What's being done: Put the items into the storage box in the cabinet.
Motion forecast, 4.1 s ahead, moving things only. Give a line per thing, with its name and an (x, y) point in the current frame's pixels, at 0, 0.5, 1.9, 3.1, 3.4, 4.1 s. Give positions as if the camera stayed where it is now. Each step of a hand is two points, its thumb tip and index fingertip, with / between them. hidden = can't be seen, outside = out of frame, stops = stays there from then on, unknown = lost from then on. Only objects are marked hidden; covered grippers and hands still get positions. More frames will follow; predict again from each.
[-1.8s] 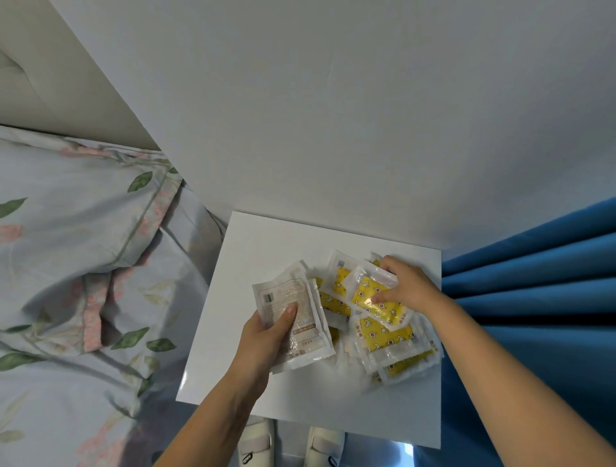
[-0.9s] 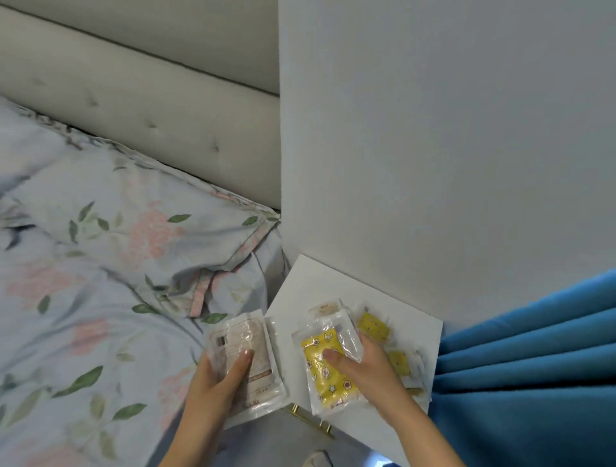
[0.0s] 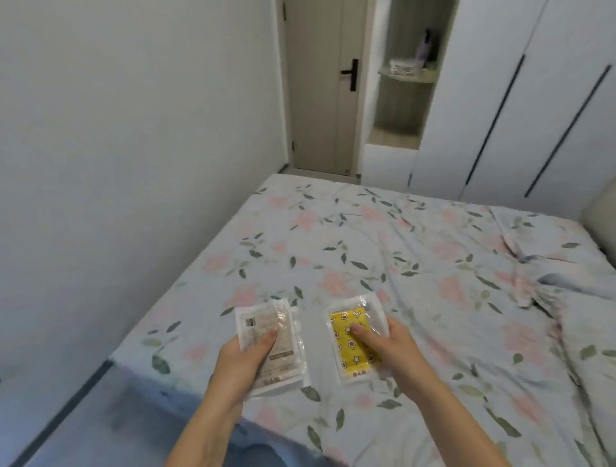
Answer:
stack of beige-backed packets: (272, 347) (8, 423) outside (134, 113) (169, 105) (225, 84)
stack of yellow patterned packets: (356, 339) (147, 334) outside (164, 125) (192, 112) (243, 87)
left hand: (275, 334)/(277, 334) (1, 398)/(10, 396) outside (137, 107)/(140, 108) (172, 99)/(173, 100) (228, 81)/(229, 81)
right hand: (351, 327)/(352, 325) (133, 327)/(137, 325) outside (163, 120)/(166, 121) (192, 108)/(194, 109) (243, 83)/(245, 85)

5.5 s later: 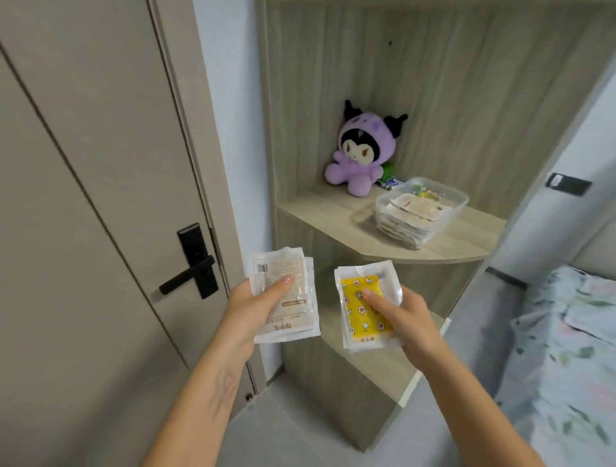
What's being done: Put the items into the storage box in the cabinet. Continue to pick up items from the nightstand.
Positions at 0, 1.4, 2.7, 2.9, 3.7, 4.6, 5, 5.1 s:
stack of beige-backed packets: (285, 296) (371, 183) (435, 189) (432, 194) (425, 192) (434, 188) stops
stack of yellow patterned packets: (368, 306) (406, 215) (419, 197) stops
left hand: (292, 277)/(292, 273) (368, 177)/(363, 178) (384, 196)/(378, 198) (381, 196)/(381, 205) (381, 194)/(383, 204) (407, 168)/(401, 175) (503, 205)/(497, 209) (532, 241)/(526, 244)
right hand: (362, 293)/(362, 293) (398, 206)/(403, 194) (429, 186)/(427, 183) (427, 193)/(425, 199) (425, 194)/(413, 184) (473, 193)/(468, 197) (541, 257)/(546, 266) (575, 300)/(585, 311)

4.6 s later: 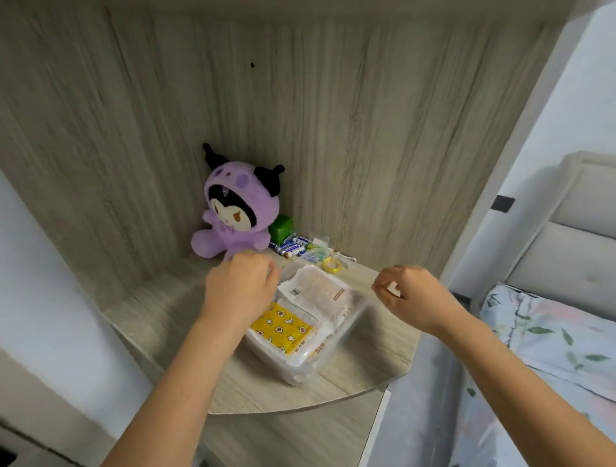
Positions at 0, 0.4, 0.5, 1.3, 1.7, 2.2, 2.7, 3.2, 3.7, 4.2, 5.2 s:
left hand: (274, 259)/(271, 266) (409, 331)/(404, 326) (456, 403)/(449, 391) unknown
right hand: (375, 284)/(371, 285) (474, 409)/(482, 414) outside unknown

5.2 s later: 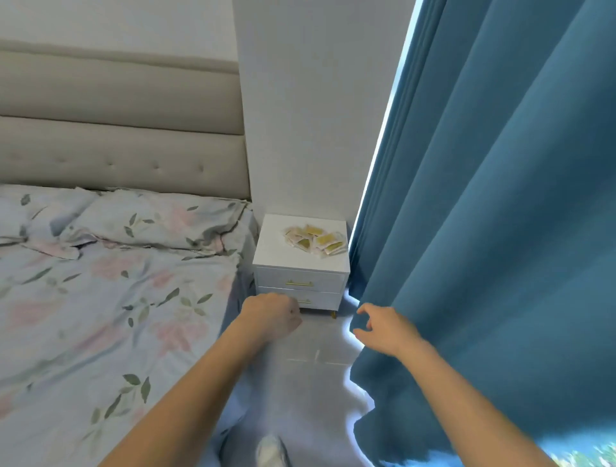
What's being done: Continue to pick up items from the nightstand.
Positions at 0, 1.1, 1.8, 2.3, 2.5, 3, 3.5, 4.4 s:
left hand: (298, 316)/(293, 318) (295, 212)/(295, 213) (290, 235)/(287, 236) (288, 231)/(284, 233) (287, 231)/(284, 234) (286, 234)/(282, 237) (288, 232)/(281, 236) (296, 233)/(283, 232)
right hand: (358, 327)/(358, 312) (312, 217)/(312, 218) (311, 231)/(310, 221) (310, 231)/(309, 224) (310, 232)/(312, 228) (304, 236)/(302, 230) (301, 232)/(304, 225) (317, 218)/(319, 215)

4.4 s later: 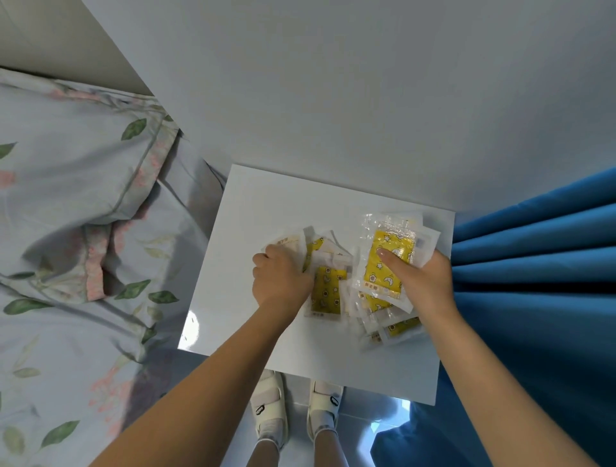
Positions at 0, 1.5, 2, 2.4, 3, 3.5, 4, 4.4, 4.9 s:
stack of yellow patterned packets: (392, 260) (396, 289) (380, 284) (294, 310) hidden hidden hidden hidden hidden
stack of yellow patterned packets: (321, 284) (316, 282) (283, 268) (149, 340) hidden hidden hidden hidden hidden
left hand: (308, 269)/(272, 252) (325, 274)/(319, 292) (270, 244)/(274, 236) (134, 309)/(159, 308) unknown
right hand: (380, 248)/(390, 242) (383, 277)/(392, 268) (367, 270)/(371, 262) (281, 294)/(282, 285) unknown

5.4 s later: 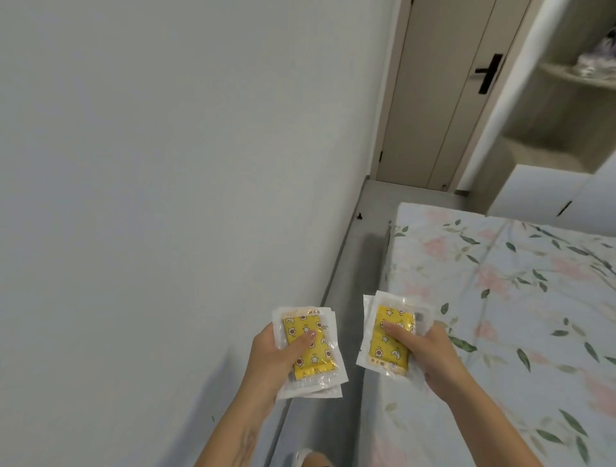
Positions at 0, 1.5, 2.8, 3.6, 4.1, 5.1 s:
stack of yellow patterned packets: (393, 336) (421, 107) (529, 58) outside outside outside
stack of yellow patterned packets: (309, 350) (391, 112) (510, 56) (589, 48) (591, 53) (600, 57)
left hand: (313, 333)/(306, 326) (394, 106)/(391, 107) (515, 52)/(516, 52) (595, 42)/(594, 43) (597, 48)/(596, 50) (602, 51)/(597, 45)
right hand: (383, 323)/(384, 318) (418, 103)/(419, 104) (530, 55)/(532, 55) outside (613, 54)/outside outside

